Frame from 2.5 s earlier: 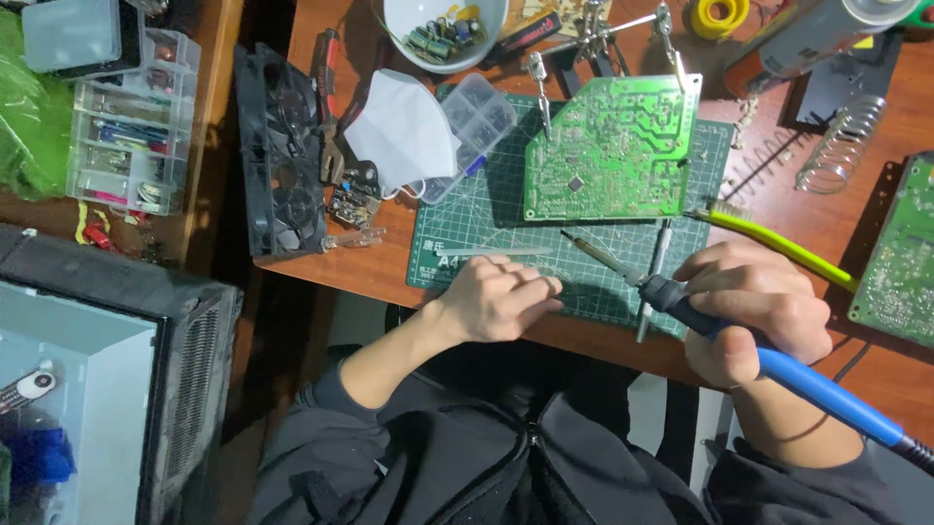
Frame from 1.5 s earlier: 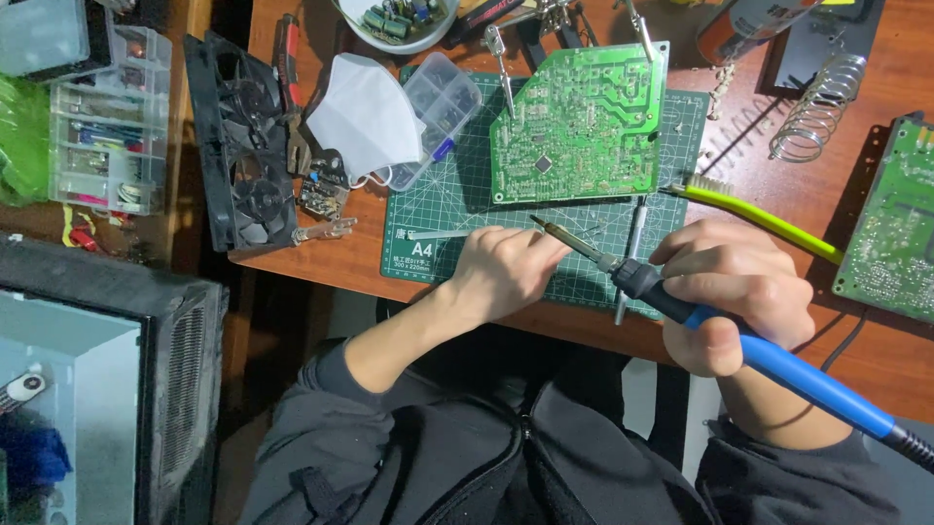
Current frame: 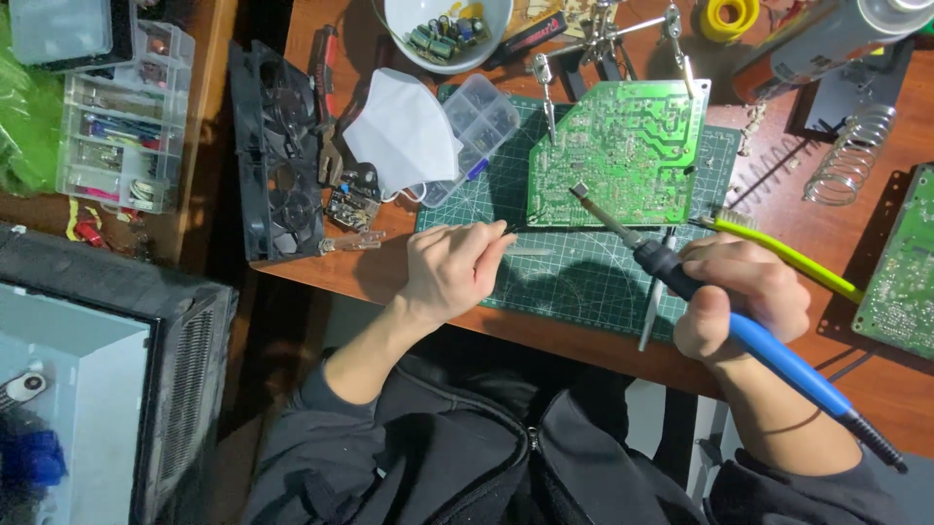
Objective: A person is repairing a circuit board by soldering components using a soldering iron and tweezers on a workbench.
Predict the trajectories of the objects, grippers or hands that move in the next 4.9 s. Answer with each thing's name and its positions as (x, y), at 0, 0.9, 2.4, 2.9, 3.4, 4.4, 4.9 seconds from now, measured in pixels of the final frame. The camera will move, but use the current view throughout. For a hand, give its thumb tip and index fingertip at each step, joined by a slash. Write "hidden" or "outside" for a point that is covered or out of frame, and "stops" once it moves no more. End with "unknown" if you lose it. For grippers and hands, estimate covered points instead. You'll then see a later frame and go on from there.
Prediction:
blue-handled soldering iron: (734, 324) (704, 325) (700, 321) stops
right hand: (710, 287)/(704, 272) (662, 281)/(663, 288) (662, 282)/(663, 285) (656, 278)/(657, 281) stops

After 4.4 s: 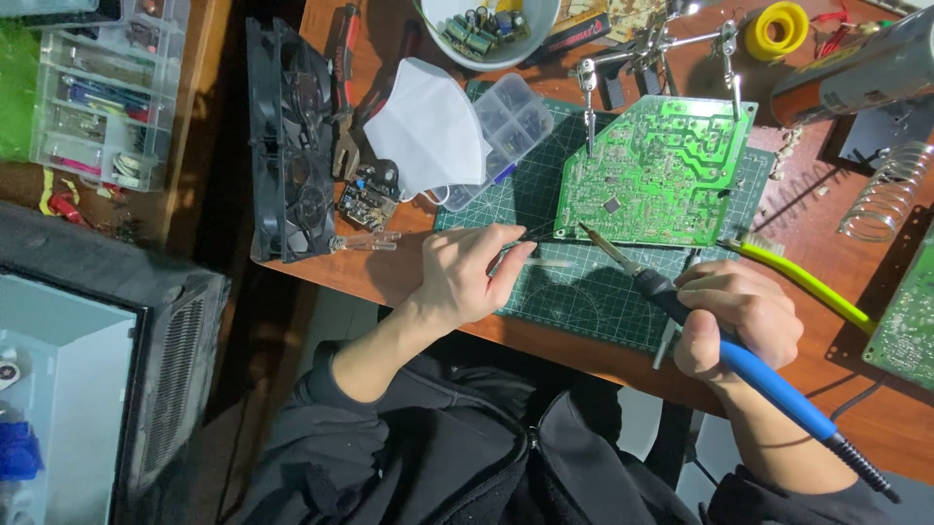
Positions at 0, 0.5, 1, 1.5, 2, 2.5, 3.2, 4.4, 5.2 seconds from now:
blue-handled soldering iron: (734, 354) (730, 353) (734, 354) (733, 353) (733, 353) (749, 353) (763, 357) (789, 367) (794, 368)
black tweezers: (524, 236) (524, 236) (525, 237) (525, 236) (524, 236) (524, 238) (524, 239) (608, 266) (607, 268)
left hand: (528, 246)/(519, 236) (529, 245)/(521, 236) (530, 244)/(520, 237) (530, 244)/(520, 237) (529, 244)/(519, 238) (530, 245)/(522, 238) (530, 246)/(521, 237) (600, 285)/(607, 267) (595, 285)/(607, 265)
right hand: (697, 311)/(687, 306) (692, 309)/(685, 305) (697, 312)/(688, 306) (695, 310)/(687, 306) (696, 311)/(690, 307) (721, 309)/(711, 303) (729, 314)/(713, 306) (773, 376)/(756, 314) (782, 356)/(759, 309)

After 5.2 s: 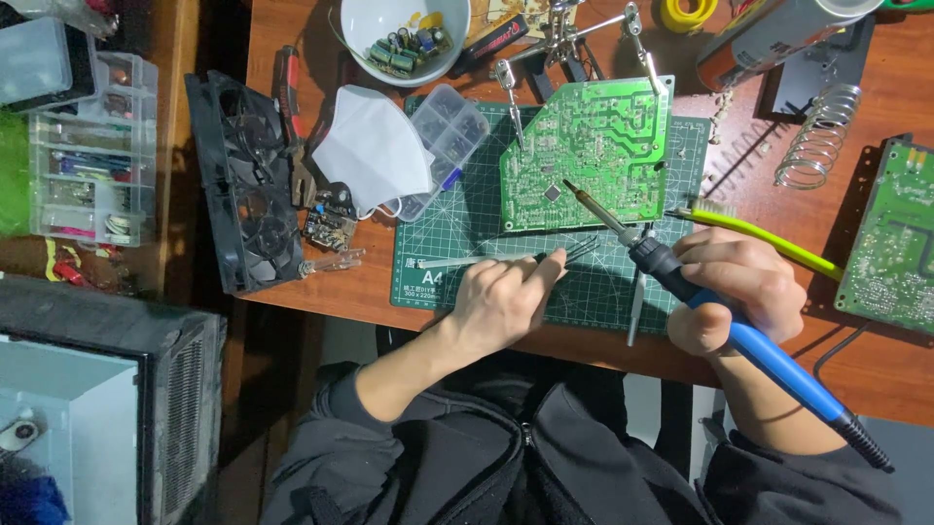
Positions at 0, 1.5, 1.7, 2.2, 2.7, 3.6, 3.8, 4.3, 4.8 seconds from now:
blue-handled soldering iron: (731, 324) (737, 323) (736, 322) (739, 322) (784, 318) (800, 312) (802, 309) (810, 318) (783, 301)
black tweezers: (562, 255) (563, 252) (565, 250) (566, 256) (556, 253) (562, 211) (565, 208) (564, 189) (551, 177)
left hand: (551, 273)/(562, 252) (551, 267)/(561, 250) (543, 266)/(564, 251) (555, 270)/(563, 257) (550, 260)/(552, 253) (554, 220)/(558, 208) (557, 217)/(561, 205) (558, 201)/(560, 187) (543, 187)/(547, 170)
right hand: (713, 314)/(696, 272) (717, 308)/(703, 270) (713, 305)/(700, 268) (721, 303)/(707, 268) (782, 305)/(760, 262) (775, 277)/(776, 268) (776, 270)/(777, 267) (776, 269)/(771, 270) (747, 259)/(750, 255)

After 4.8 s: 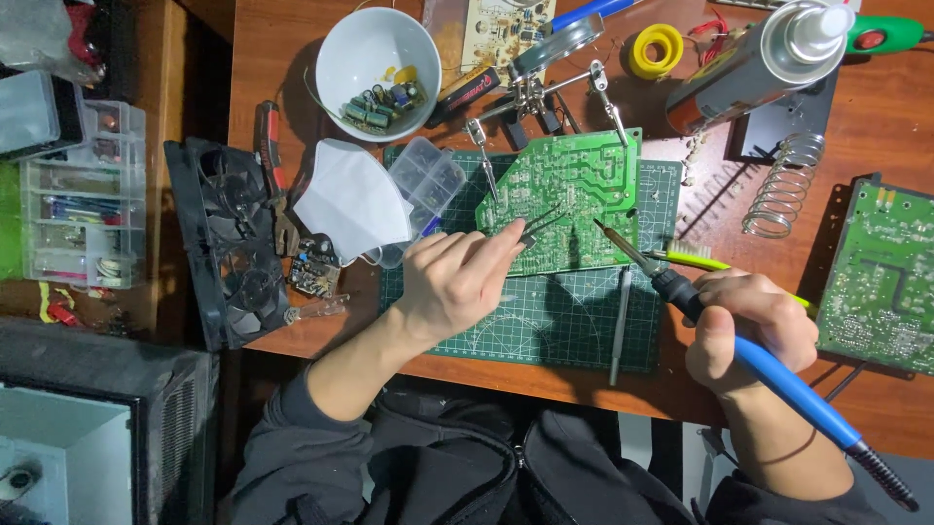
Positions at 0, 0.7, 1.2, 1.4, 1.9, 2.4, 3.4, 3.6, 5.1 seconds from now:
blue-handled soldering iron: (753, 354) (752, 352) (771, 368) (770, 369) (779, 354) (770, 336) (760, 342) (759, 342) (762, 376)
black tweezers: (525, 230) (525, 230) (537, 244) (539, 245) (528, 239) (511, 227) (502, 221) (503, 223) (547, 261)
left hand: (518, 240)/(521, 225) (522, 238)/(523, 225) (534, 253)/(533, 241) (536, 256)/(534, 243) (525, 250)/(524, 233) (506, 237)/(506, 223) (494, 231)/(496, 216) (497, 232)/(497, 218) (547, 267)/(543, 254)
right hand: (717, 313)/(721, 306) (716, 313)/(720, 304) (745, 322)/(745, 335) (743, 321)/(740, 336) (758, 314)/(761, 311) (743, 301)/(738, 290) (727, 303)/(726, 295) (726, 304)/(724, 296) (733, 326)/(730, 343)

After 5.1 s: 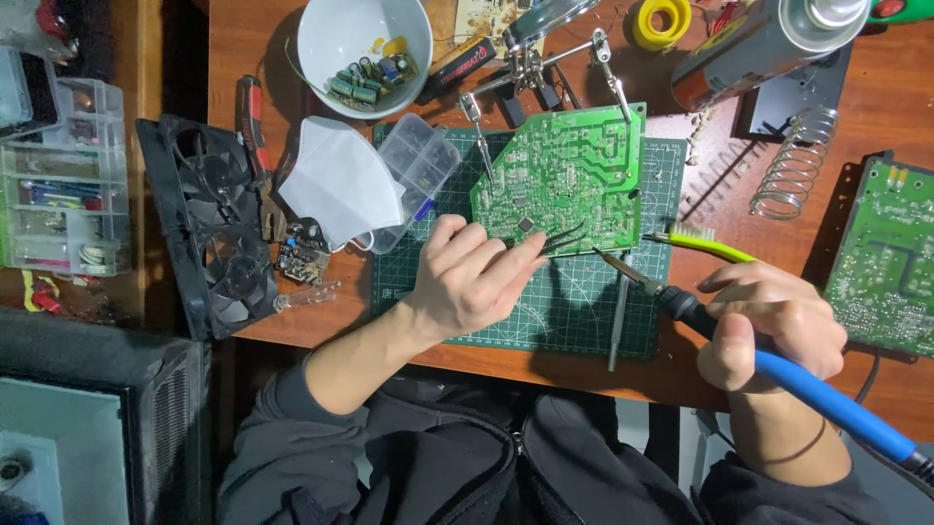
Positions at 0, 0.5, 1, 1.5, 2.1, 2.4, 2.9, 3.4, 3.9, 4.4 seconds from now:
blue-handled soldering iron: (768, 363) (766, 368) (746, 332) (735, 326) (724, 323) stops
black tweezers: (546, 245) (540, 241) (527, 213) (530, 209) stops
left hand: (546, 251)/(542, 238) (540, 247)/(536, 235) (521, 221)/(520, 208) stops
right hand: (738, 311)/(734, 328) (733, 319)/(730, 329) (712, 299)/(712, 284) (699, 293)/(702, 275) (685, 290)/(689, 271) (681, 288)/(682, 270) stops

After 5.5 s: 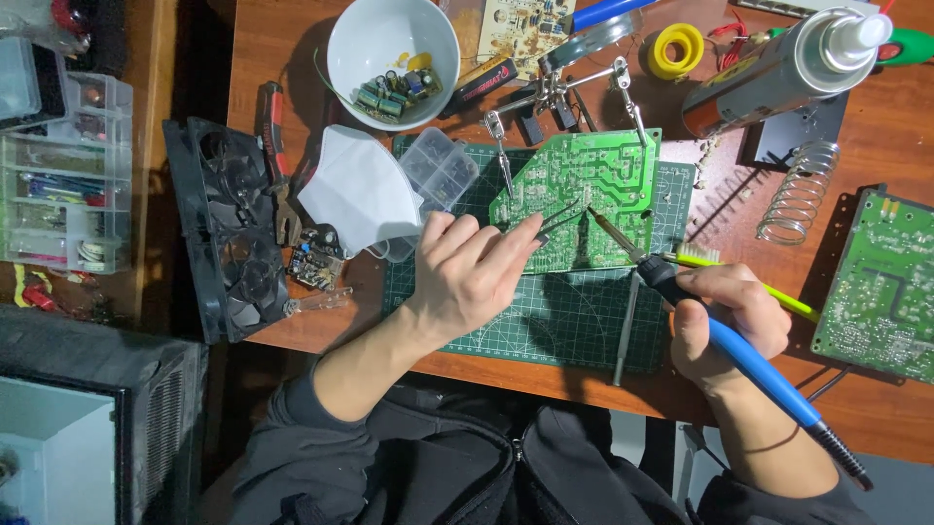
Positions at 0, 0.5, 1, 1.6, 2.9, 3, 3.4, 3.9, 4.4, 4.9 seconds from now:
right hand: (689, 306)/(693, 286) (686, 305)/(691, 285) (687, 308)/(691, 287) (691, 311)/(698, 289) (695, 306)/(700, 291) (691, 306)/(694, 289) (691, 306)/(694, 287) (692, 306)/(696, 289) (699, 309)/(703, 291) (703, 317)/(703, 301)

